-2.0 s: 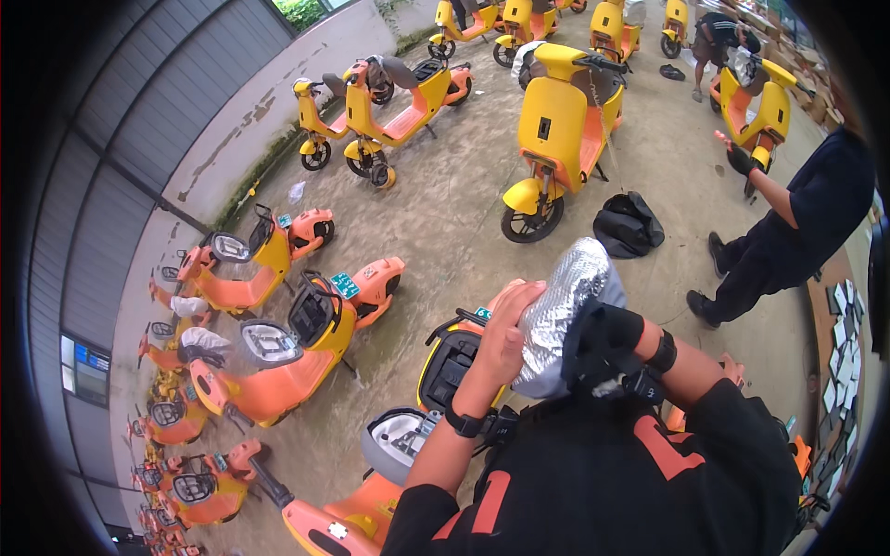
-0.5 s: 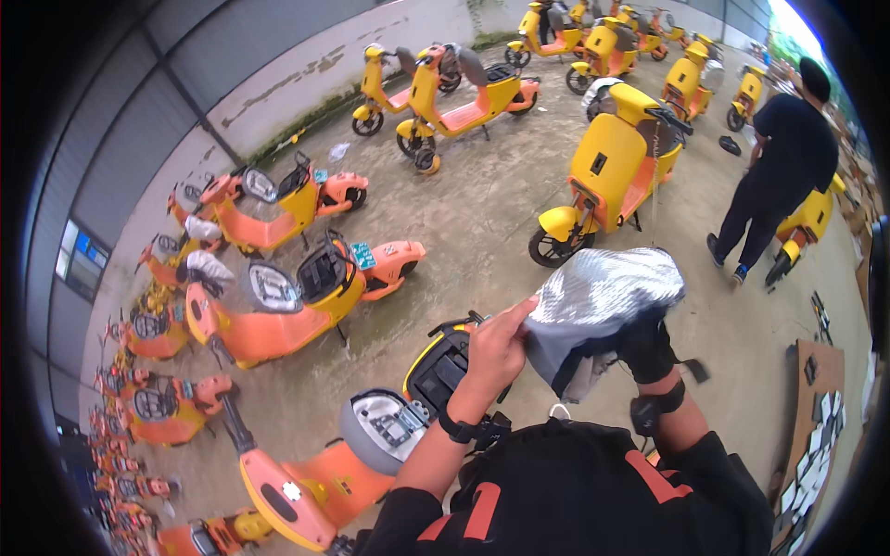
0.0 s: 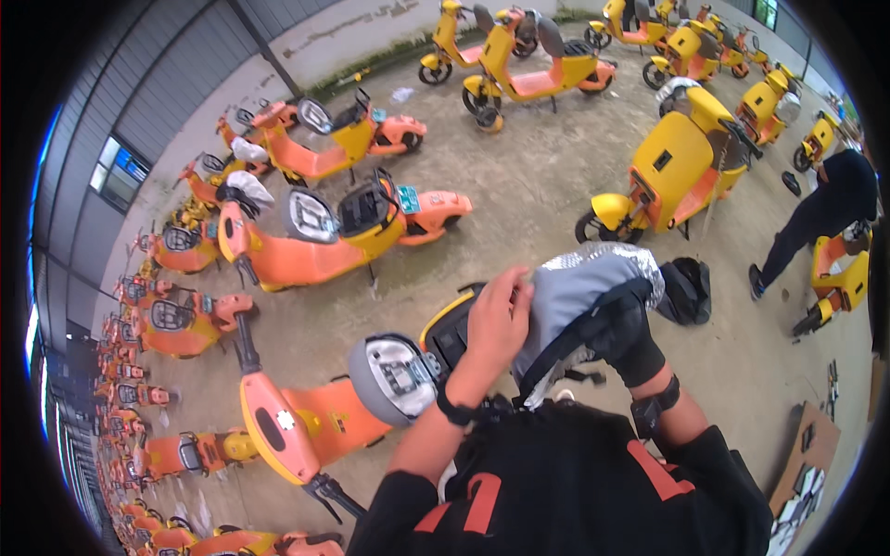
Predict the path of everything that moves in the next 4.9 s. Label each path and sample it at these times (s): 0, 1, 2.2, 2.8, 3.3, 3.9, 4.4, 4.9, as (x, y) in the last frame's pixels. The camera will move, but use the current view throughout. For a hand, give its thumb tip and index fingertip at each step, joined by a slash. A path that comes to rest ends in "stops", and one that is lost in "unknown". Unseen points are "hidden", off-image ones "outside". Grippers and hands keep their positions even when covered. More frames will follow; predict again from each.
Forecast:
silver and gray seat cover: (581, 303) (620, 315) (624, 307) (619, 294) (600, 277) (590, 285) (601, 287) (575, 286)
left hand: (532, 293)/(526, 283) (566, 333)/(566, 330) (537, 329)/(534, 319) (514, 316)/(505, 316) (510, 355)/(511, 340) (497, 328)/(486, 322) (510, 332)/(521, 323) (496, 328)/(490, 333)
right hand: (605, 293)/(581, 274) (603, 333)/(605, 314) (695, 312)/(665, 277) (707, 302)/(674, 267) (678, 263)/(656, 227) (664, 303)/(623, 287) (676, 282)/(655, 253) (673, 295)/(648, 270)

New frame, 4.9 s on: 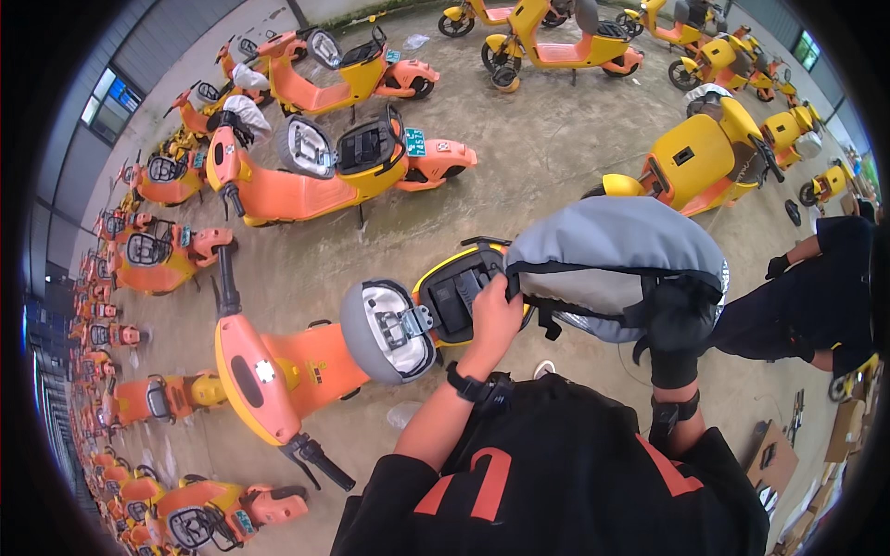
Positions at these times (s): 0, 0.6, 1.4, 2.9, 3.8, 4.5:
silver and gray seat cover: (616, 259) (582, 256) (442, 316) (352, 337) (368, 333) (381, 339)
left hand: (517, 288)/(508, 292) (524, 293)/(526, 296) (475, 378)/(466, 401) (392, 388)/(378, 372) (414, 394)/(409, 386) (411, 390)/(411, 383)
right hand: (713, 290)/(699, 260) (671, 284)/(645, 257) (474, 289)/(436, 301) (357, 275)/(362, 290) (389, 278)/(387, 282) (387, 300)/(384, 305)

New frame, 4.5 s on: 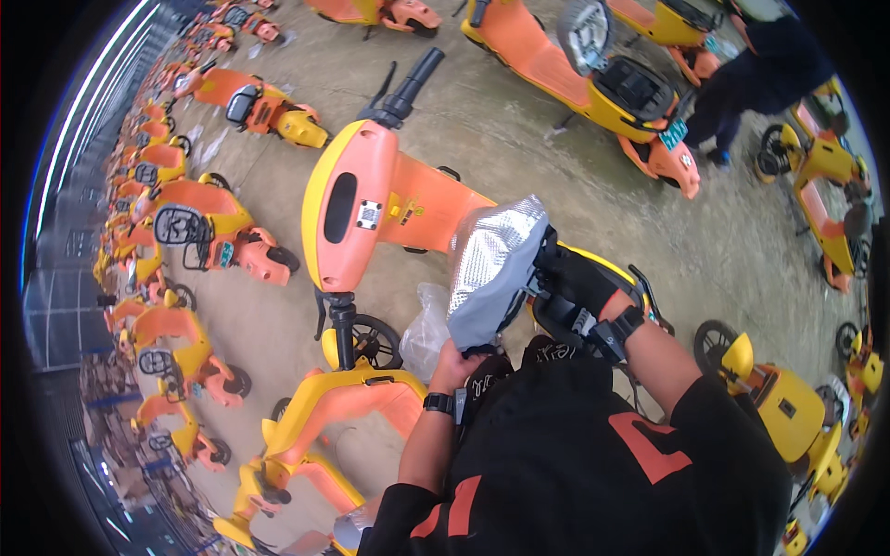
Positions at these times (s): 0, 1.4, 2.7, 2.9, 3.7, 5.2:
silver and gray seat cover: (495, 271) (518, 266) (550, 291) (539, 303) (514, 288) (492, 274)
left hand: (470, 329)/(476, 323) (457, 221)/(475, 232) unknown
right hand: (539, 255)/(531, 255) (553, 235)/(534, 250) (508, 326)/(509, 316) (502, 304)/(496, 298) (493, 317)/(483, 319) (492, 335)/(485, 337)

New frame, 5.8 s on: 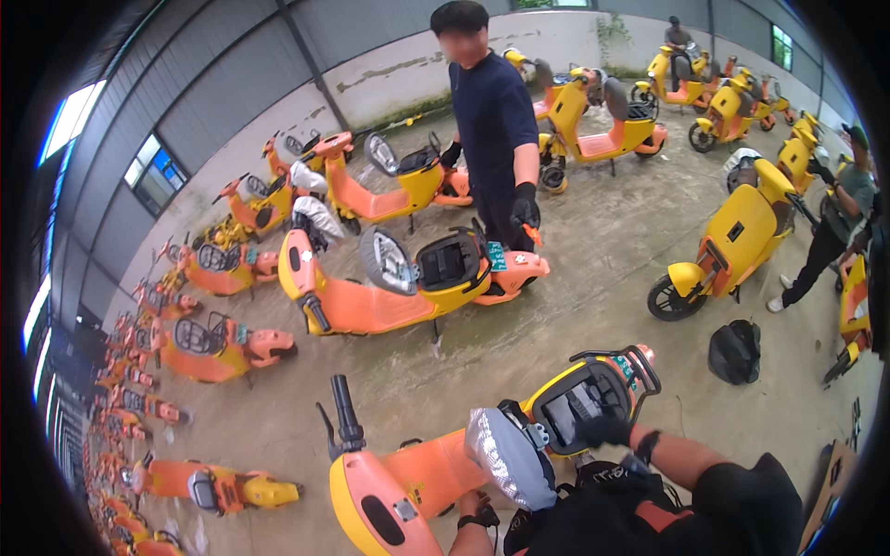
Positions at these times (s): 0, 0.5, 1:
small orange plastic tool: (533, 235) (555, 237) (582, 326)
left hand: (475, 486)/(481, 490) (489, 520)/(495, 519) (472, 467)/(480, 469)
right hand: (581, 436)/(578, 441) (561, 241)/(556, 253) (592, 328)/(591, 335)

